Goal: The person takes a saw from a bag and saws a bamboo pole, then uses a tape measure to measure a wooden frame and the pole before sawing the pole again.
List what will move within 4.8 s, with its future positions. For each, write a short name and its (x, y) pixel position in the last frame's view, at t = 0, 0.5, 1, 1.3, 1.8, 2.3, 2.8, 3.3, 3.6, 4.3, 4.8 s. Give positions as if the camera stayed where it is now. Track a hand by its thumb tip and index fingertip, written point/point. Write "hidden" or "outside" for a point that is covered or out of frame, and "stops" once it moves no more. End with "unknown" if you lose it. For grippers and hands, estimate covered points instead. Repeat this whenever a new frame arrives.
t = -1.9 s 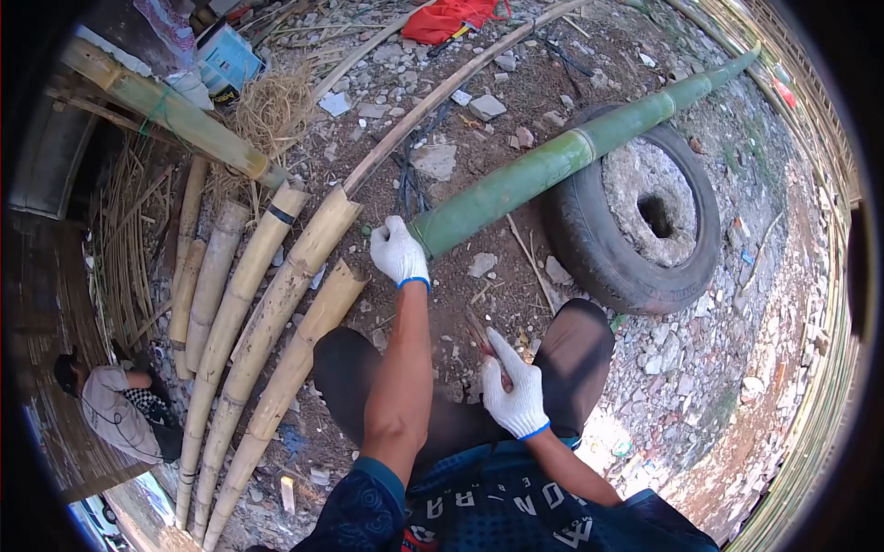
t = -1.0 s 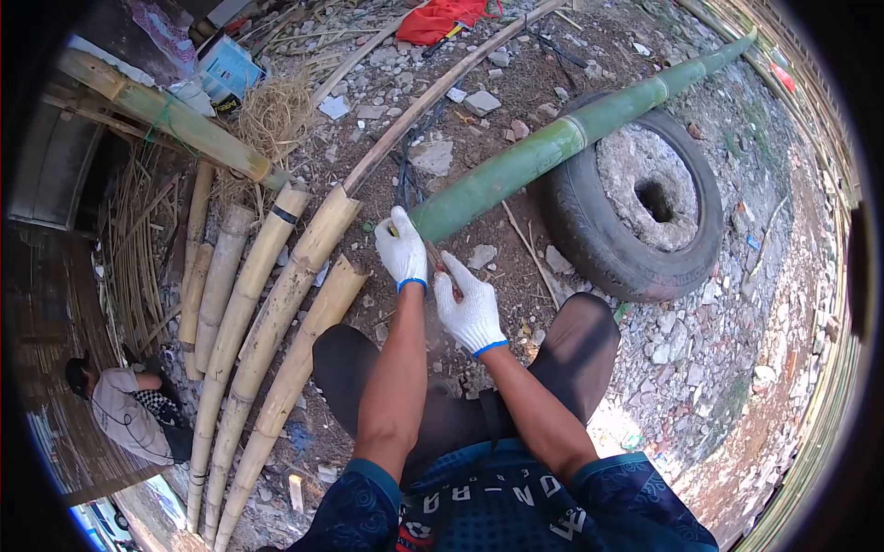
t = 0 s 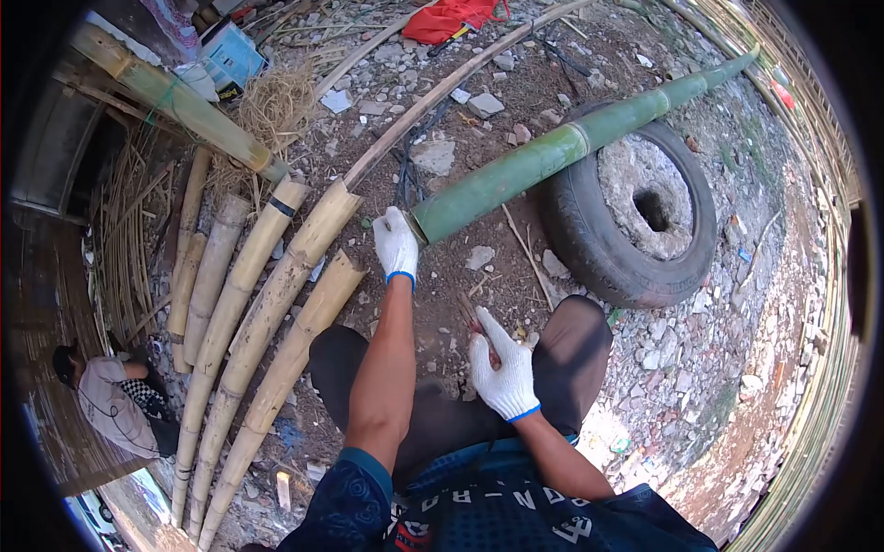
hand saw: (467, 312) (443, 296) (381, 94) outside outside outside outside outside outside outside outside
long green bamboo pole: (572, 141) outside stops
short bamboo offcut: hidden (356, 257) (393, 234) (426, 210) (426, 210) hidden hidden hidden hidden hidden hidden
left hand: (387, 208)/(398, 222) (318, 235)/(332, 237) (347, 226)/(338, 232) (258, 401)/(271, 409) (158, 108)/(175, 158) outside outside outside outside outside (431, 4)/(428, 8)
right hand: (476, 338)/(483, 308) (498, 356)/(498, 322) (466, 207)/(471, 164) (672, 133)/(651, 78) outside outside outside outside outside outside outside/(418, 1)

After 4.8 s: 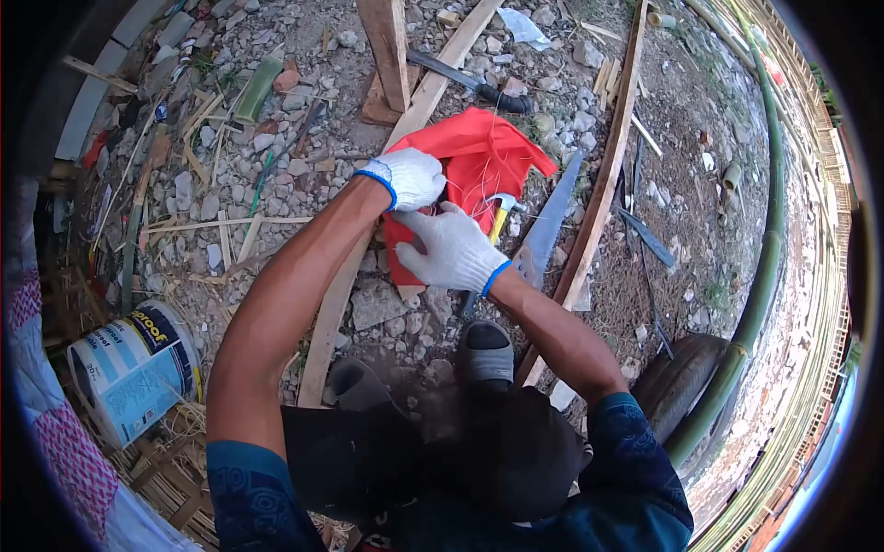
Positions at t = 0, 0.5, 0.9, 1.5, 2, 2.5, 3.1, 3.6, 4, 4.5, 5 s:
red fabric bag: (467, 172) (454, 185) (453, 199) (454, 197) (458, 192) (460, 194) (455, 179) stops
left hand: (437, 189)/(424, 187) (404, 265)/(415, 214) (406, 310)/(399, 275) (409, 229)/(428, 134) (428, 169)/(464, 104) (279, 235)/(277, 176) unknown
right hand: (412, 237)/(415, 218) (501, 204)/(498, 194) (472, 266)/(464, 219) (500, 230)/(527, 203) (472, 156)/(468, 145) (473, 183)/(479, 189) unknown

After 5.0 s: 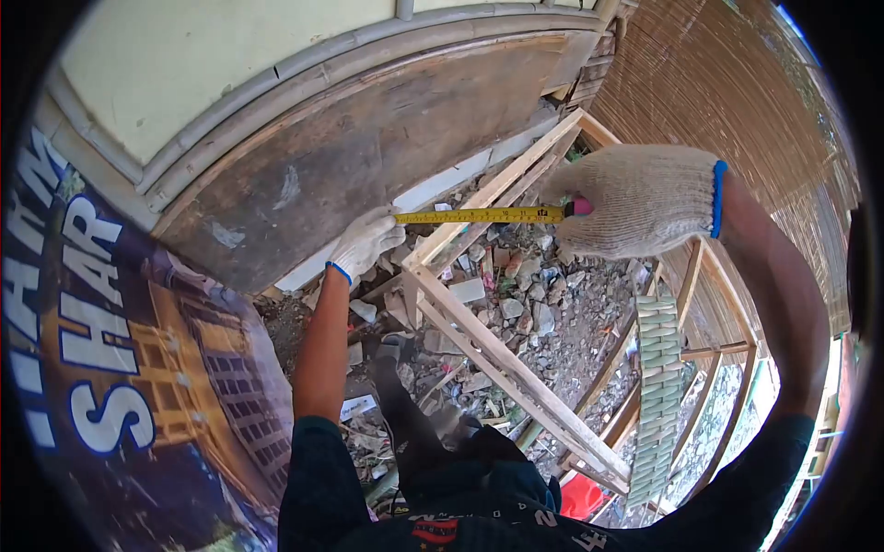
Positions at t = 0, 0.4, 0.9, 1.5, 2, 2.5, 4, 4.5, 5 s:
pink and teal tape measure: (577, 208) (452, 221) (453, 235) (472, 222) (476, 224) (468, 225) (556, 110) (565, 95) (565, 111)
left hand: (391, 219)/(398, 212) (420, 238)/(427, 237) (439, 255)/(446, 256) (435, 257)/(444, 261) (437, 261)/(446, 264) (436, 260)/(444, 261) (458, 171)/(463, 168) (342, 328)/(341, 324) (343, 402)/(339, 393)
right hand: (567, 228)/(590, 222) (424, 202)/(453, 203) (419, 205)/(449, 212) (427, 186)/(461, 198) (425, 184)/(457, 194) (429, 185)/(459, 195) (547, 115)/(563, 112) (571, 85)/(576, 86) (568, 103)/(571, 101)

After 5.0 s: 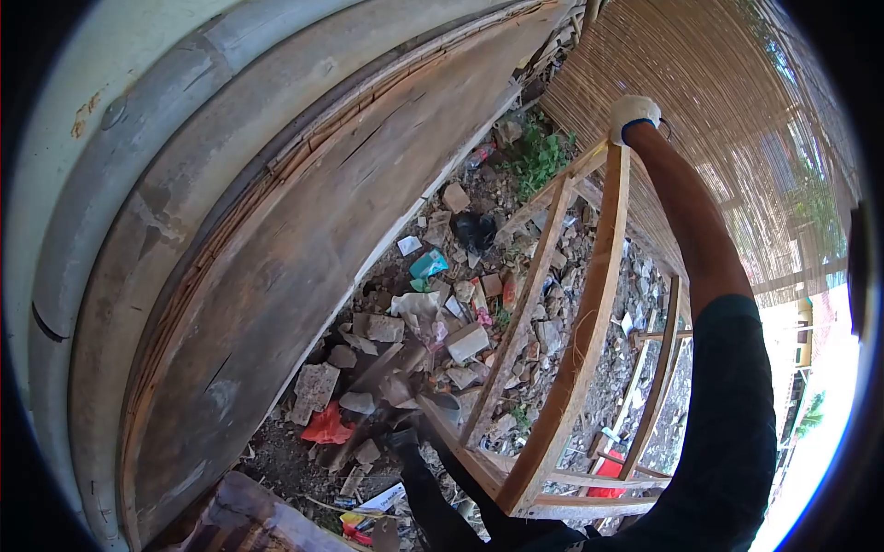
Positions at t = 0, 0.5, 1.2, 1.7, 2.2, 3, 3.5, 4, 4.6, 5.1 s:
pink and teal tape measure: (615, 135) (609, 139) (789, 463) outside outside (688, 549) (687, 550) (698, 532) (684, 540) outside
left hand: (398, 523)/(385, 513) (397, 515)/(397, 517) (343, 474)/(336, 449) (713, 485)/(710, 463) (700, 547)/(697, 539) (697, 534)/(692, 537) (690, 537)/(685, 534) outside outside outside
right hand: (622, 125)/(622, 119) (617, 130)/(620, 122) (791, 465)/(783, 449) outside outside (694, 546)/(692, 539) (692, 545)/(685, 543) (701, 528)/(696, 527) (685, 537)/(680, 537) outside/(679, 551)

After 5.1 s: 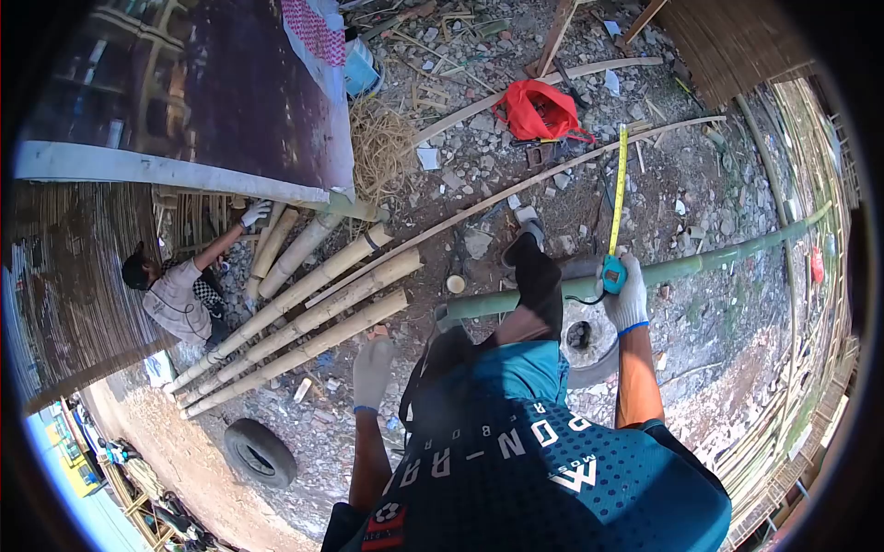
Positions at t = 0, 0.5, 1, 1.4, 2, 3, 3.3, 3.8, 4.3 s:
hand saw: (541, 152) (541, 152) (541, 152) (541, 152) (551, 155) (611, 358) (578, 344) (567, 356) (567, 356)
pink and teal tape measure: (612, 276) (590, 304) (521, 284) (510, 220) (497, 231) (461, 288) (475, 314) (476, 355) (515, 334)
left hand: (381, 344)/(386, 340) (412, 344)/(411, 344) (440, 288)/(446, 286) (462, 231)/(462, 228) (470, 254)/(470, 249) (449, 272)/(445, 266) (461, 294)/(457, 289) (466, 329)/(460, 327) (445, 306)/(446, 303)
right hand: (626, 252)/(613, 248) (588, 291)/(583, 288) (516, 286)/(512, 283) (510, 227)/(509, 221) (522, 171)/(531, 163) (581, 391)/(590, 388) (554, 358)/(561, 359) (488, 343)/(502, 324) (500, 327)/(501, 327)

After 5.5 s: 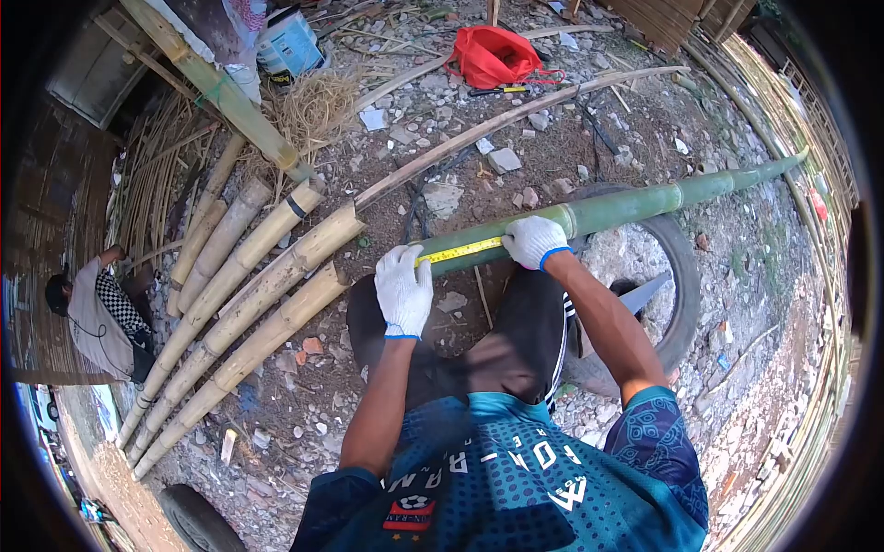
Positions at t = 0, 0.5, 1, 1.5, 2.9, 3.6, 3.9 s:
hand saw: (637, 298) (637, 298) (637, 298) (637, 298) (657, 311) (489, 237) (488, 250)
long green bamboo pole: (601, 214) (601, 214) (601, 214) (610, 213) (605, 196) (597, 203) (602, 204)
pink and teal tape measure: (522, 254) (529, 263) (525, 263) (537, 339) (621, 361) stops
left hand: (420, 261)/(412, 248) (459, 276)/(464, 244) (468, 272)/(474, 241) (459, 263)/(472, 240) (438, 263)/(468, 229) stops
right hand: (506, 239)/(515, 240) (505, 237)/(515, 239) (505, 237)/(513, 239) (509, 315)/(515, 315) (653, 345)/(684, 333) (510, 294)/(514, 277) (511, 315)/(515, 296)

